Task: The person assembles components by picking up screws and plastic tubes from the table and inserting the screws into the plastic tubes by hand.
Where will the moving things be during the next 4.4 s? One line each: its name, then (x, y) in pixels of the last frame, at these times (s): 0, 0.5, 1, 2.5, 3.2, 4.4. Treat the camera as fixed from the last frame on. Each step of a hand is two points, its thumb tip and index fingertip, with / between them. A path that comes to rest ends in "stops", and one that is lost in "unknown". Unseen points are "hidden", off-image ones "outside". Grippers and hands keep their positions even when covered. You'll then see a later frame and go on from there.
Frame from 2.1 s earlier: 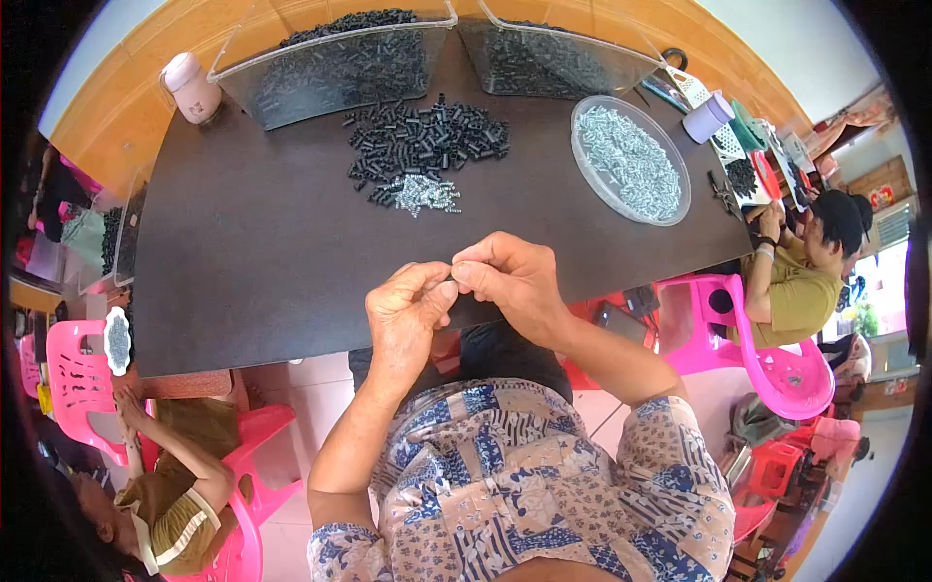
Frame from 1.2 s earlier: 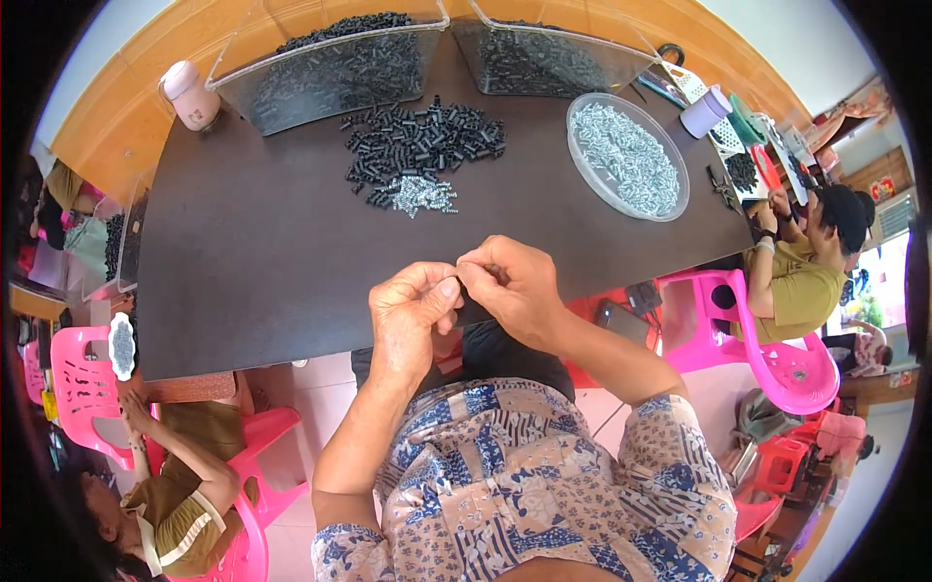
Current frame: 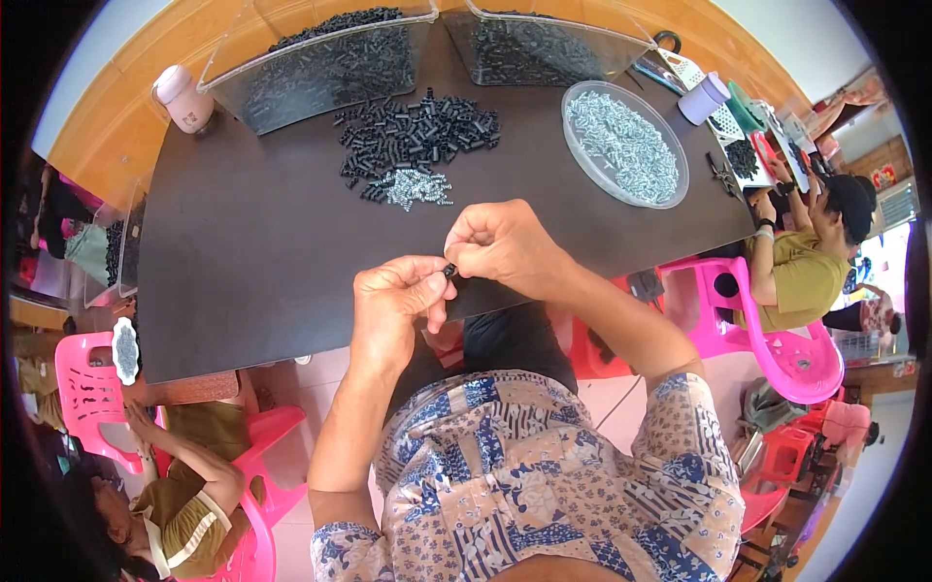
left hand: (445, 274)/(448, 264) (439, 271)/(438, 257) (443, 264)/(448, 254) (430, 251)/(443, 252) (438, 270)/(456, 268) (444, 281)/(456, 279)
right hand: (452, 256)/(452, 256) (453, 250)/(452, 250) (457, 248)/(458, 247) (448, 277)/(446, 238) (458, 272)/(455, 246) (460, 287)/(456, 260)

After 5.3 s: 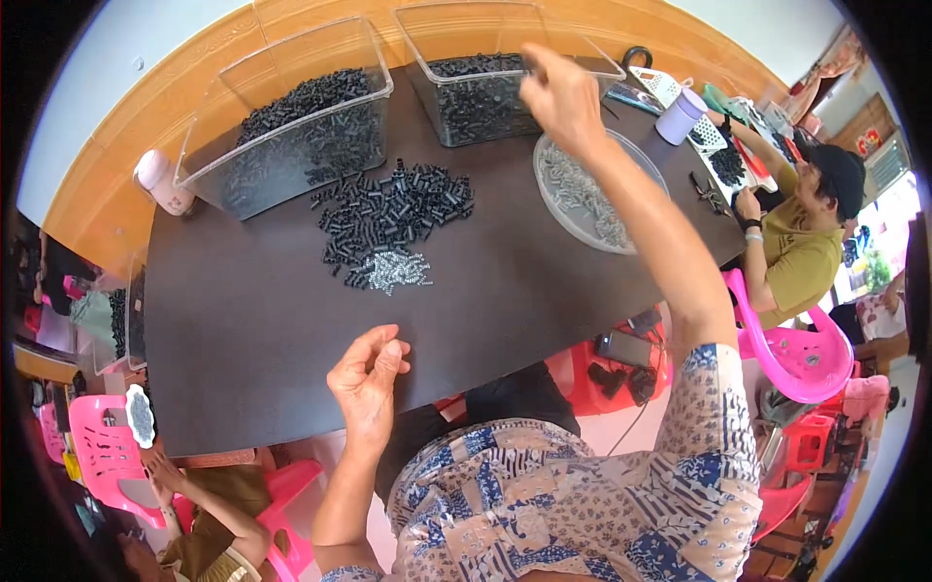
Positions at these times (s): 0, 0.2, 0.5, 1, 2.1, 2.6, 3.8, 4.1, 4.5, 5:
black plastic tube: (529, 65) (527, 46) hidden hidden hidden hidden hidden hidden hidden hidden
black plastic tube: hidden hidden hidden hidden hidden (440, 256) (431, 313) (429, 327) stops
left hand: (398, 343)/(395, 329) (391, 330)/(385, 315) (388, 323)/(383, 304) (390, 285)/(388, 271) (416, 232)/(410, 222) (435, 261)/(427, 248) (432, 329)/(423, 311) (435, 337)/(427, 321) stops
right hand: (529, 77)/(527, 51) (514, 49)/(524, 39) (470, 135)/(474, 127) (433, 290)/(441, 285) (473, 275)/(480, 270) (474, 266)/(477, 258) (455, 344)/(435, 317) (490, 214)/(493, 209) (469, 214)/(481, 207) (464, 292)/(458, 286)

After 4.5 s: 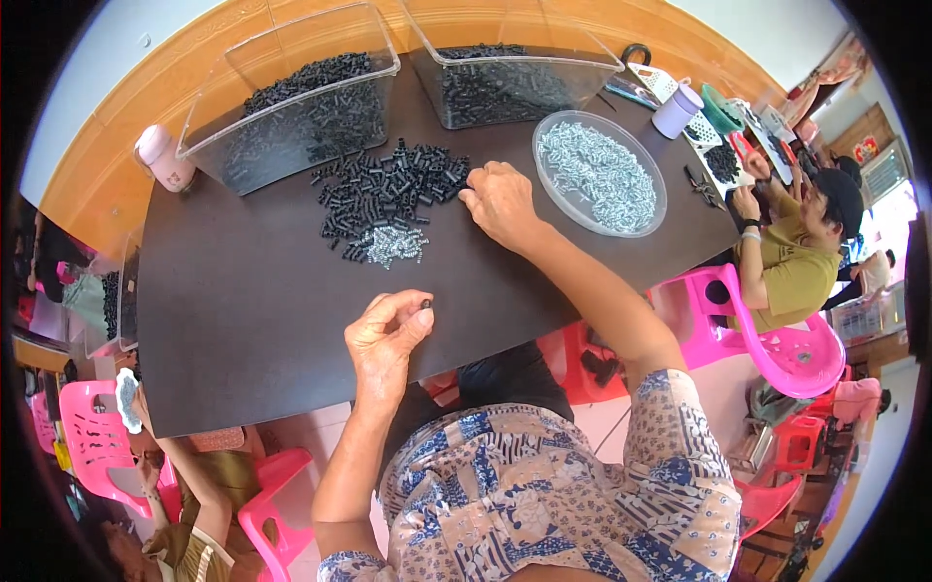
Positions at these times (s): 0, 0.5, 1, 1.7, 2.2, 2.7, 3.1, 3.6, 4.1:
short black plastic tube: hidden (449, 271) (439, 305) hidden hidden hidden hidden hidden hidden
right hand: (465, 195)/(477, 189) (460, 267)/(454, 262) (449, 298)/(443, 293) (455, 310)/(439, 304) (437, 308)/(435, 302) (442, 309)/(439, 298) (444, 314)/(439, 307) (434, 336)/(427, 296) (445, 328)/(432, 298)

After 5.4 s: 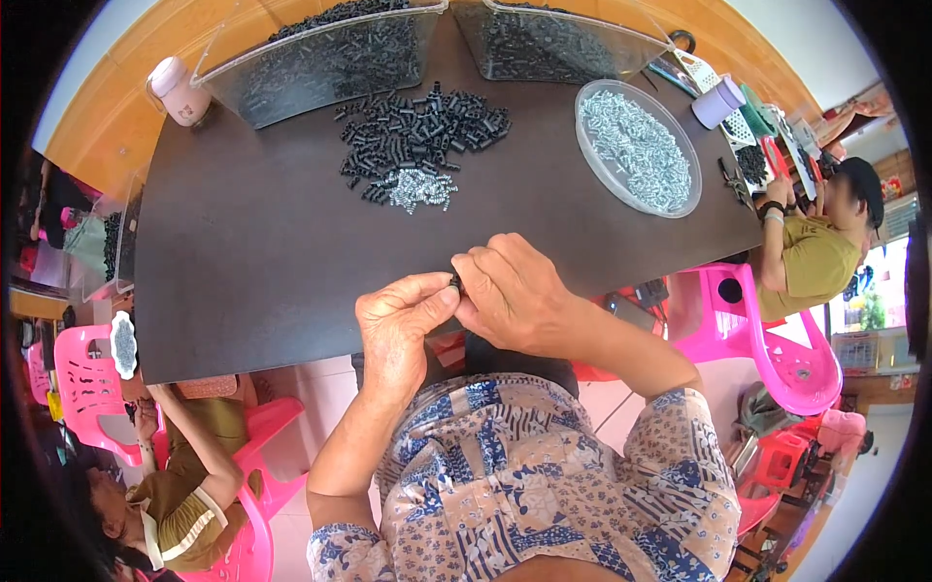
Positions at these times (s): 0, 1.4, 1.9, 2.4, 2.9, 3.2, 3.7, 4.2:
right hand: (470, 298)/(466, 264) (469, 301)/(461, 265) (467, 297)/(474, 286) (459, 293)/(456, 264) (458, 304)/(456, 269) (467, 302)/(460, 271) (463, 275)/(466, 269) (461, 302)/(451, 265)

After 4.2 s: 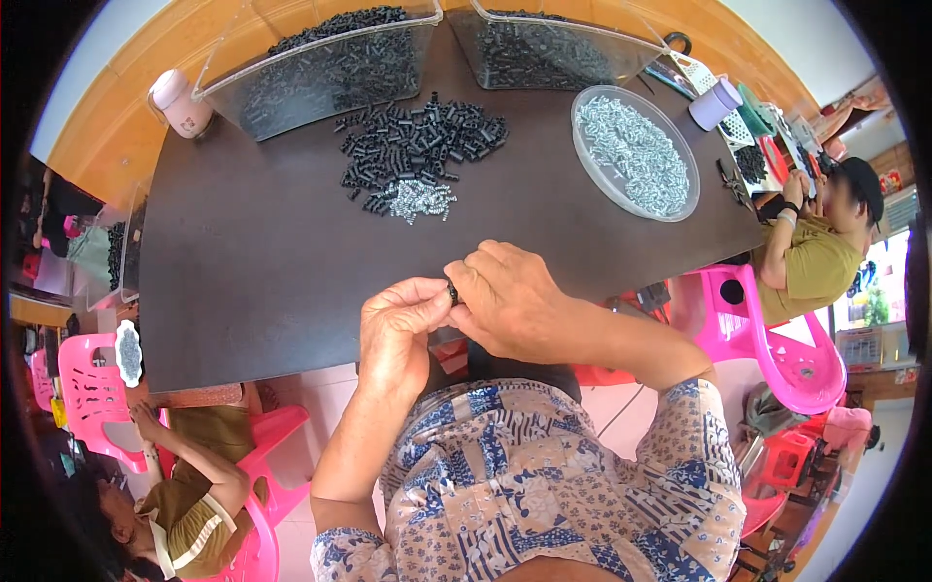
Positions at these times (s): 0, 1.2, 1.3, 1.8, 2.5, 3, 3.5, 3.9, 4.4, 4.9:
black plastic tube: (453, 294) (590, 13) (594, 1) hidden hidden hidden hidden hidden hidden hidden
small silver screw: hidden hidden hidden hidden (464, 222) (464, 222) (478, 232) (512, 204) (522, 196) (492, 212)
left hand: (443, 295)/(445, 290) (421, 267)/(421, 251) (417, 259)/(416, 245) (422, 240)/(422, 225) (428, 234)/(427, 217) (434, 243)/(435, 231) (444, 182)/(451, 178) (444, 155)/(447, 152) (470, 165)/(465, 160) (450, 212)/(451, 203)
right hand: (461, 309)/(452, 274) (587, 27)/(583, 10) (590, 4)/(595, 3) (489, 163)/(489, 158) (464, 210)/(472, 206) (464, 235)/(466, 224) (471, 243)/(477, 239) (494, 223)/(504, 220) (503, 212)/(511, 206) (482, 221)/(486, 218)

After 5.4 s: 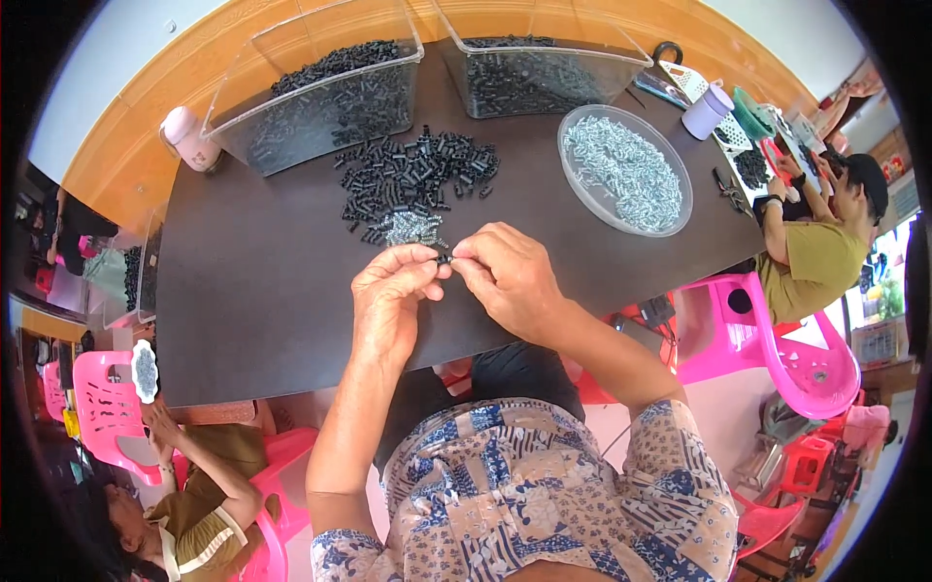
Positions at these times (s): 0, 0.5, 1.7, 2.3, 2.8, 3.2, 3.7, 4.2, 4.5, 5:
black plastic tube: (443, 259) (449, 273) (422, 284) (422, 260) (418, 249) (419, 246) (412, 260) (420, 268) (425, 272) (445, 281)
small silver screw: hidden (441, 244) (442, 245) (432, 273) (428, 261) (429, 267) hidden hidden hidden hidden
short black plastic tube: hidden hidden hidden hidden hidden hidden hidden hidden (448, 211) (443, 267)
left hand: (432, 265)/(431, 254) (443, 276)/(443, 265) (426, 292)/(426, 279) (424, 267)/(417, 256) (416, 256)/(408, 247) (419, 252)/(416, 247) (415, 265)/(416, 261) (425, 273)/(422, 265) (428, 278)/(427, 268) (445, 291)/(446, 276)
right hand: (463, 261)/(467, 256) (467, 276)/(456, 262) (451, 246)/(455, 241) (440, 269)/(438, 267) (432, 269)/(434, 249) (440, 269)/(434, 248) (458, 216)/(461, 203) (451, 205)/(445, 197) (461, 211)/(450, 201) (453, 271)/(445, 258)

